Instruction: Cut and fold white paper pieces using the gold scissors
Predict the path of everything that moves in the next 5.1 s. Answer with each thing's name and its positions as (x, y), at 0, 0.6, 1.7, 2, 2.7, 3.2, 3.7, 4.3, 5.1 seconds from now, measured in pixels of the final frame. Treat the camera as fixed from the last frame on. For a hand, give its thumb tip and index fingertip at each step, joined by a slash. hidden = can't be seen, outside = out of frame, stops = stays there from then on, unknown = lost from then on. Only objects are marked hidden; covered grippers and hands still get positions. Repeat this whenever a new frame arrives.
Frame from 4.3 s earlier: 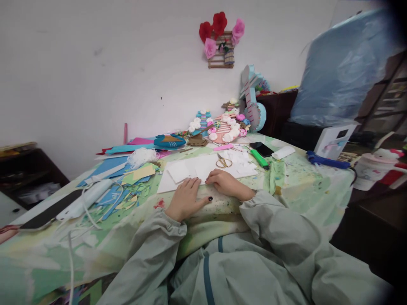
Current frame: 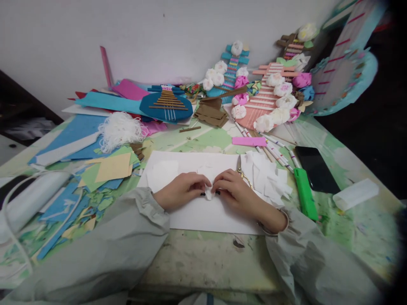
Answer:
left hand: (203, 190)/(210, 190) (204, 190)/(208, 197) (204, 190)/(207, 188) (202, 190)/(206, 190) (204, 188)/(208, 190) (206, 199)/(208, 197) (203, 209)/(211, 194) (203, 209)/(210, 195) (203, 209)/(211, 198)

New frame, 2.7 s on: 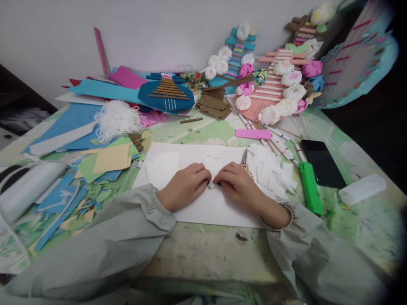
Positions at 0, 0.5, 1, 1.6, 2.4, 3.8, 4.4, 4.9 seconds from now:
left hand: (207, 182)/(210, 183) (209, 192)/(211, 190) (205, 202)/(214, 187) (205, 202)/(212, 189) (205, 202)/(213, 192) (205, 201)/(215, 192) (204, 204)/(214, 192) (203, 204)/(214, 192)

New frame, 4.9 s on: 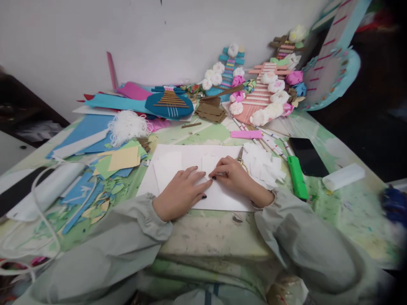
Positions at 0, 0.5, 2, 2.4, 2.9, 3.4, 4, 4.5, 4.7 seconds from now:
left hand: (203, 193)/(213, 182) (199, 194)/(212, 183) (210, 196)/(213, 176) (209, 194)/(213, 174) (210, 193)/(213, 174) (210, 194)/(213, 174) (209, 194)/(212, 175) (205, 188)/(203, 180) (204, 187)/(203, 181)
right hand: (215, 175)/(210, 177) (218, 172)/(212, 173) (219, 166)/(217, 164) (221, 165)/(217, 162) (227, 164)/(218, 164) (227, 163)/(218, 164) (228, 163)/(218, 163) (227, 168)/(216, 172) (231, 164)/(218, 165)

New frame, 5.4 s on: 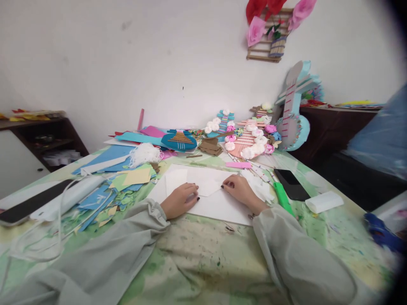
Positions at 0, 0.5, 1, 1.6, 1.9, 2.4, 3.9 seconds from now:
left hand: (197, 198)/(198, 198) (203, 196)/(200, 195) (199, 193)/(201, 193) (200, 196)/(205, 189) (199, 191)/(202, 191) (198, 191)/(200, 194) (194, 194)/(198, 195)

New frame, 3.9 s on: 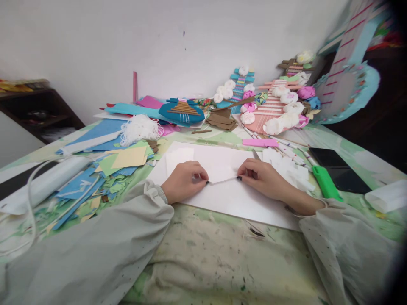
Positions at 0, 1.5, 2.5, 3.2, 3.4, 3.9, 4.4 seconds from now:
left hand: (203, 181)/(208, 182) (206, 178)/(205, 179) (207, 182)/(211, 183) (205, 186)/(209, 185) (208, 187)/(208, 185) (213, 195)/(210, 190) (214, 202)/(216, 186)
right hand: (243, 177)/(240, 178) (242, 177)/(240, 177) (239, 174)/(230, 175) (241, 174)/(236, 180) stops

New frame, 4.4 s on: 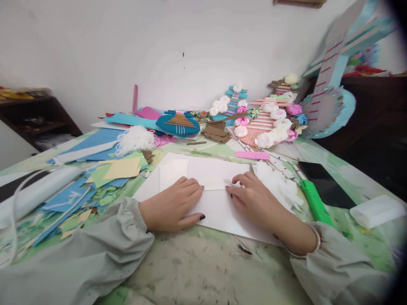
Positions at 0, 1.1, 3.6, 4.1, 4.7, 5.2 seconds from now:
left hand: (204, 216)/(207, 200) (214, 227)/(212, 193) stops
right hand: (234, 193)/(228, 194) (217, 208)/(212, 191) unknown

